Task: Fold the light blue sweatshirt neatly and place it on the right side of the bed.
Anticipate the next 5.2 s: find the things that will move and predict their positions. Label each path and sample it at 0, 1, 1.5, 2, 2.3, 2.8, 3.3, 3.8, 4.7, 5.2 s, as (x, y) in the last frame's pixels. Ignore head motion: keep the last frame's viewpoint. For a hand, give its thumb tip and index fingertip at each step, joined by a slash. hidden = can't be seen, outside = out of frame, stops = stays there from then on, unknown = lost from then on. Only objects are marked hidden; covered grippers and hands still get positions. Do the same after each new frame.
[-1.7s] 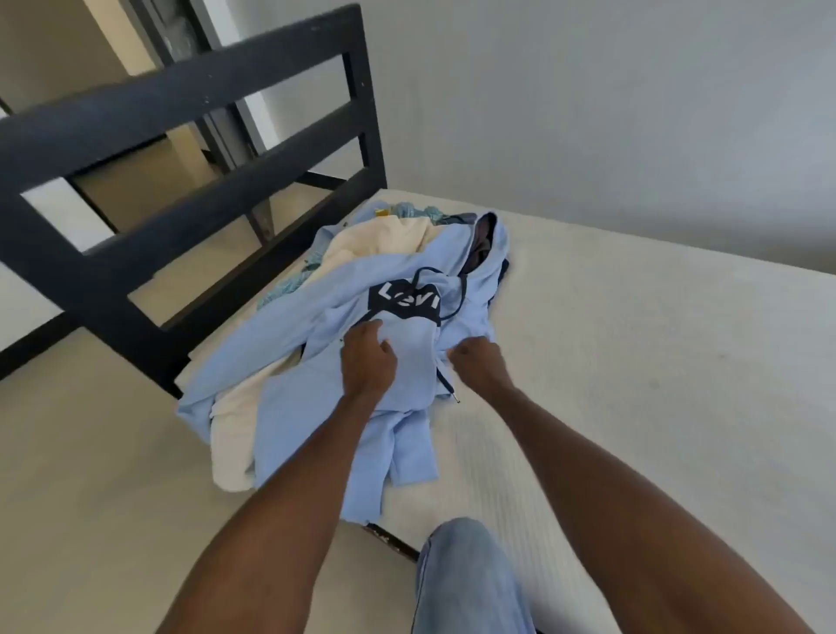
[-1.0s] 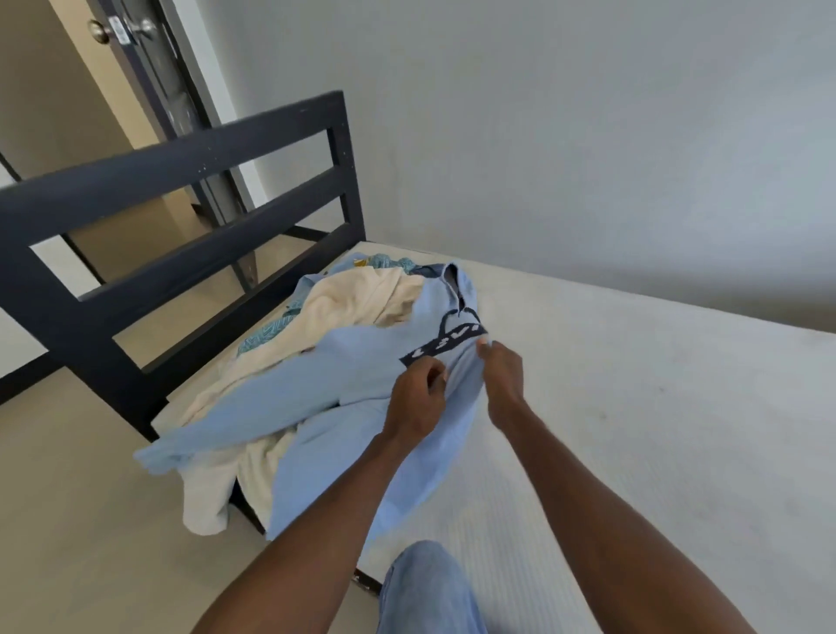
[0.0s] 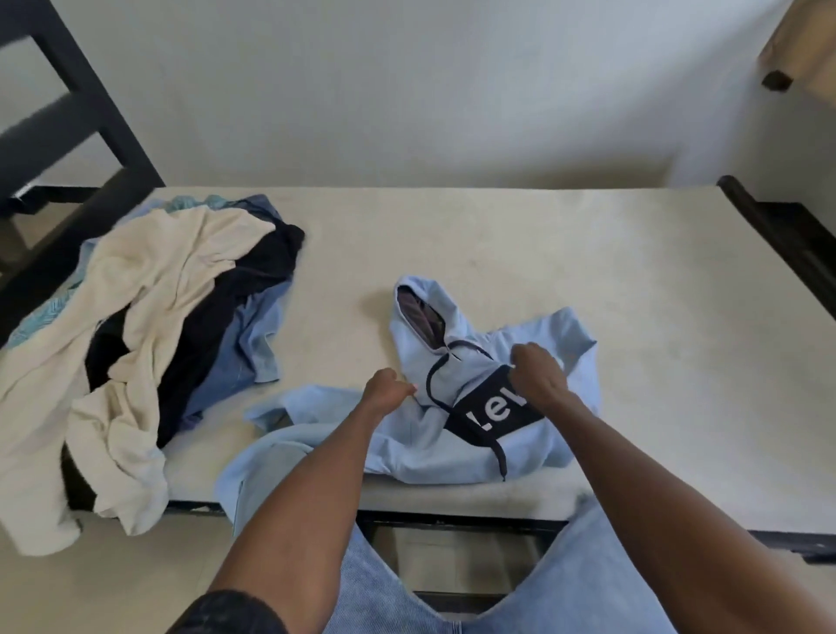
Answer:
light blue hooded sweatshirt: (464, 418) (446, 418) (458, 435) (430, 341) (451, 343) (451, 351) (426, 395) (443, 371) (478, 348) (471, 318)
left hand: (417, 387)/(406, 387) (367, 356)/(361, 351) (453, 401)/(450, 397) (394, 172)/(410, 148) (413, 218)/(407, 214) (406, 185)/(417, 199) (367, 313)/(370, 265) (385, 251)/(370, 256) (360, 340)/(338, 321) (375, 232)/(367, 232)
right hand: (523, 366)/(519, 367) (467, 420)/(479, 401) (477, 412)/(479, 417) (427, 273)/(410, 269) (518, 188)/(535, 198) (498, 233)/(527, 250) (454, 319)/(465, 322) (478, 347)/(504, 329) (655, 274)/(646, 276) (586, 268)/(595, 273)

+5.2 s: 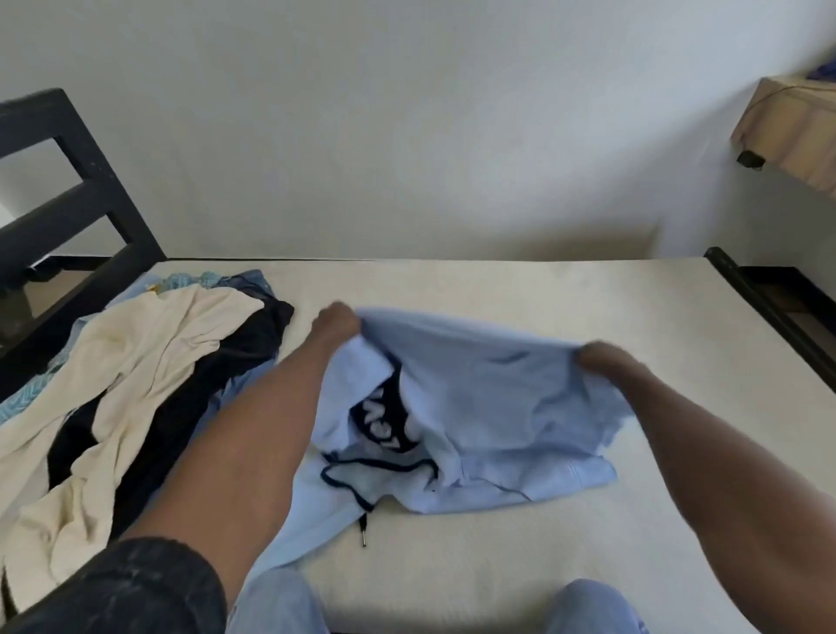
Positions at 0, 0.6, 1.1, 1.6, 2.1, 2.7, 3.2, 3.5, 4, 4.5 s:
light blue hooded sweatshirt: (451, 412) (411, 298) (441, 429) (432, 439) (436, 441) (429, 448) (424, 440) (416, 438) (424, 443) (431, 442)
left hand: (351, 323)/(344, 321) (323, 318)/(323, 297) (362, 534)/(349, 526) (305, 509)/(273, 493) (350, 527)/(339, 526) (331, 360)/(301, 362) (339, 360)/(327, 365) (270, 333)/(261, 337) (324, 368)/(317, 361) (444, 365)/(451, 365)
right hand: (569, 359)/(580, 362) (602, 312)/(593, 292) (615, 496)/(615, 492) (488, 501)/(486, 462) (484, 486)/(485, 478) (394, 352)/(403, 336) (377, 361)/(397, 344) (380, 371)/(396, 351) (407, 374)/(407, 369) (540, 389)/(535, 372)

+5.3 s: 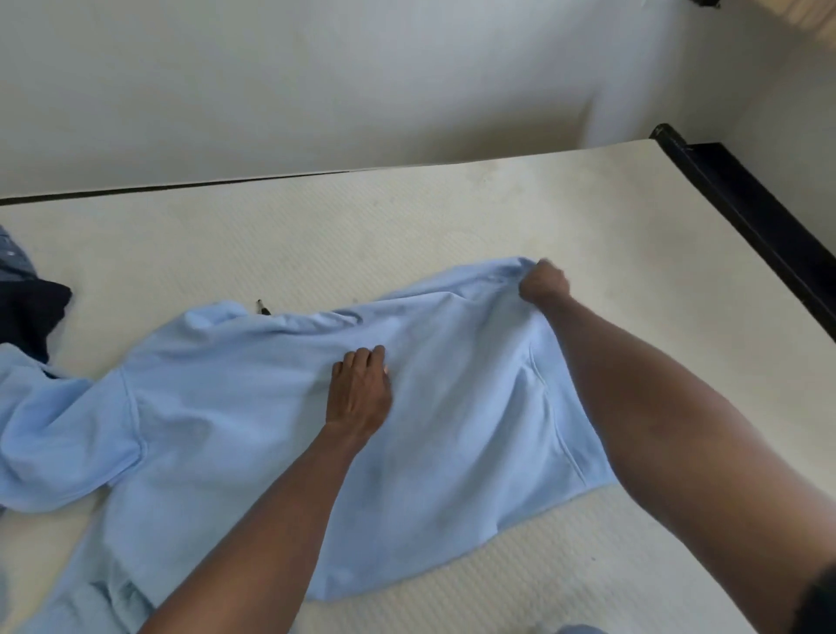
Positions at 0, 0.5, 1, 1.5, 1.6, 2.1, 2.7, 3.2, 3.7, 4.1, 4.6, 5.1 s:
light blue hooded sweatshirt: (313, 431) (311, 441) (352, 467) (369, 477) (361, 483) (351, 498) (341, 497) (340, 522) (326, 553) (323, 563) (328, 582) (327, 558)
left hand: (379, 378)/(378, 363) (455, 497)/(427, 475) (459, 609)/(481, 589) outside outside outside outside outside outside outside outside outside
right hand: (540, 283)/(548, 272) (568, 410)/(600, 386) (688, 528)/(703, 514) (445, 551)/(442, 511) (400, 590)/(401, 538) outside/(356, 587) (392, 626)/(390, 597) outside outside outside outside outside

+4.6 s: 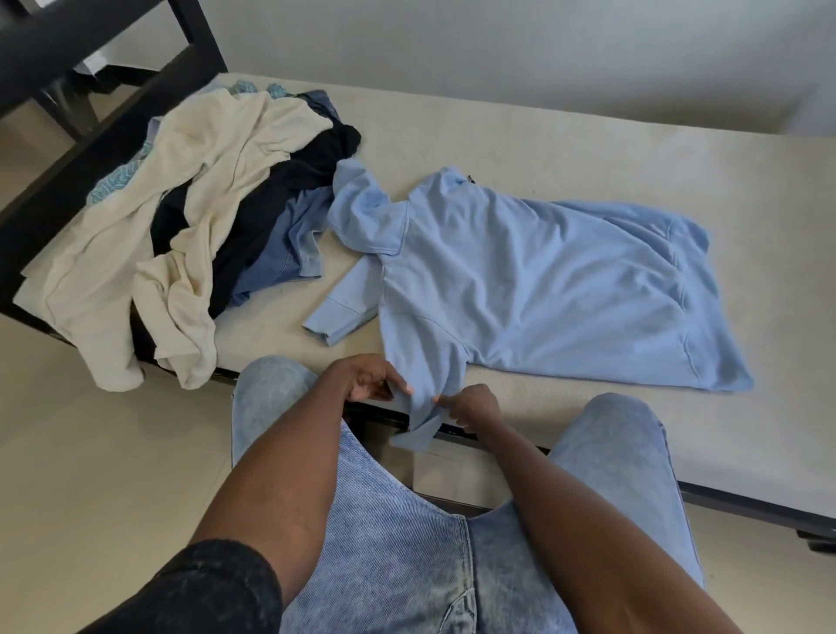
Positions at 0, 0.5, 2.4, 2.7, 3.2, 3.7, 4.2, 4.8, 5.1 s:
light blue hooded sweatshirt: (509, 285) (505, 284) (504, 285) (505, 273) (507, 252) (512, 259) (508, 262) (508, 275) (504, 272)
left hand: (414, 396)/(409, 392) (372, 342)/(358, 336) (456, 193)/(453, 200) (446, 122)/(463, 131) (447, 99)/(458, 77) (464, 106)/(474, 90) (471, 118)/(482, 102) (419, 195)/(402, 197) (385, 165)/(382, 160)
right hand: (436, 405)/(452, 414) (482, 362)/(482, 349) (465, 190)/(467, 216) (484, 147)/(480, 192) (494, 88)/(494, 71) (520, 102)/(509, 91) (499, 109)/(485, 140) (540, 133)/(552, 132) (474, 174)/(477, 171)

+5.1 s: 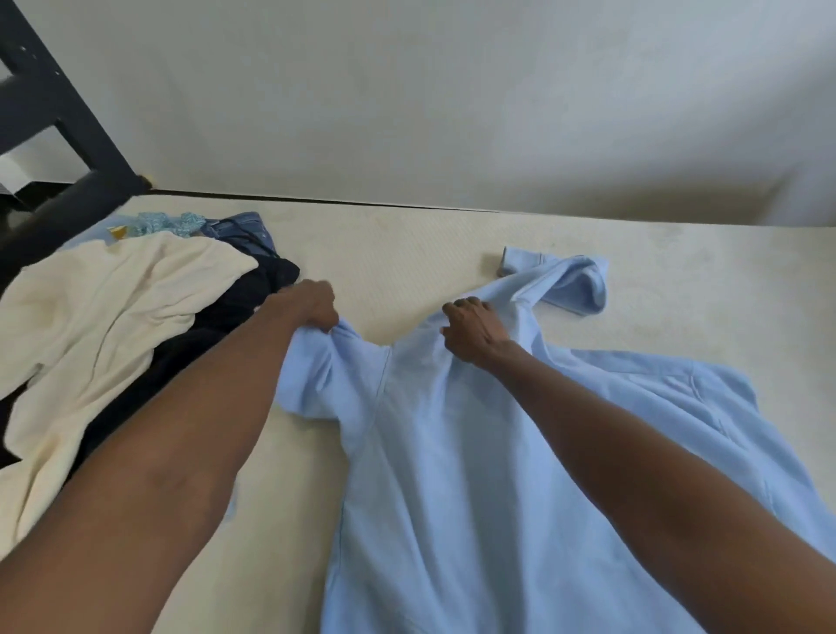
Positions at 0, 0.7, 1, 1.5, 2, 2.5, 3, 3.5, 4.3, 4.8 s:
light blue hooded sweatshirt: (509, 471) (518, 491) (523, 511) (509, 503) (533, 487) (520, 477) (520, 480) (546, 483) (551, 531) (539, 539)
left hand: (324, 326)/(319, 320) (274, 409)/(277, 407) (313, 418)/(280, 390) (460, 340)/(452, 316) (454, 319)/(437, 314) (440, 310)/(426, 324) (496, 341)/(536, 324) (469, 335)/(480, 338) (499, 494)/(475, 492) (437, 433)/(429, 429)
right hand: (448, 325)/(452, 318) (380, 468)/(397, 431) (563, 491)/(577, 467) (712, 403)/(695, 382) (802, 370)/(808, 360) (661, 365)/(649, 355) (772, 392)/(754, 381) outside/(818, 401) (744, 516)/(719, 495) (487, 356)/(498, 371)

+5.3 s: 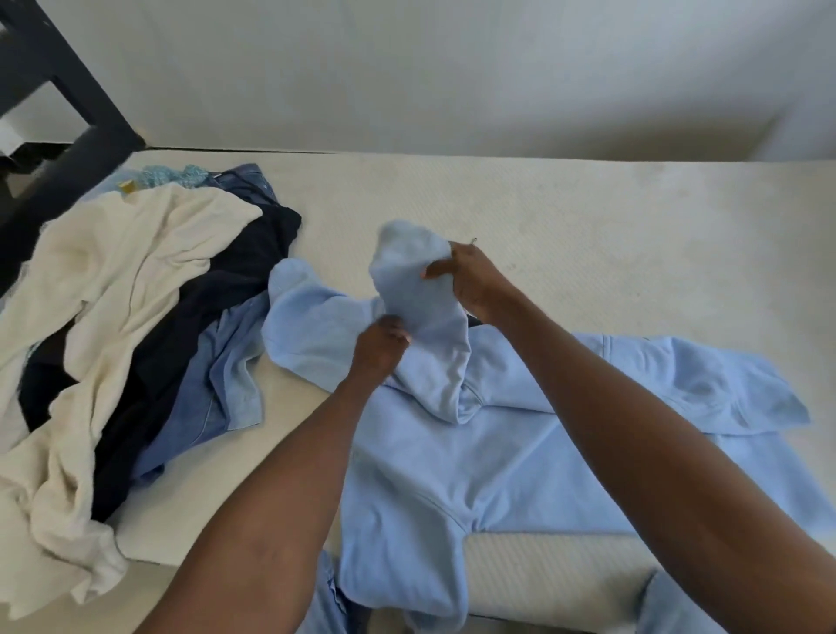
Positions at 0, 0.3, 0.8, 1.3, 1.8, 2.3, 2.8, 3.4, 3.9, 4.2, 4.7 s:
light blue hooded sweatshirt: (509, 431) (517, 454) (518, 447) (516, 441) (513, 417) (509, 416) (510, 421) (509, 420) (502, 421) (510, 394) (517, 405)
left hand: (404, 333)/(403, 338) (398, 359)/(405, 379) (357, 380)/(378, 363) (408, 361)/(398, 354) (410, 305)/(411, 292) (421, 395)/(437, 362) (463, 365)/(444, 368) (501, 347)/(503, 327) (482, 339)/(494, 344) (475, 301)/(482, 304) (494, 374)/(470, 352)
right hand: (419, 275)/(422, 265) (469, 399)/(446, 400) (456, 431)/(443, 412) (584, 284)/(593, 276) (637, 359)/(649, 365) (709, 340)/(722, 335) (735, 386)/(753, 379) (659, 349)/(660, 336) (678, 343)/(696, 357) (697, 313)/(715, 321) (662, 371)/(671, 356)

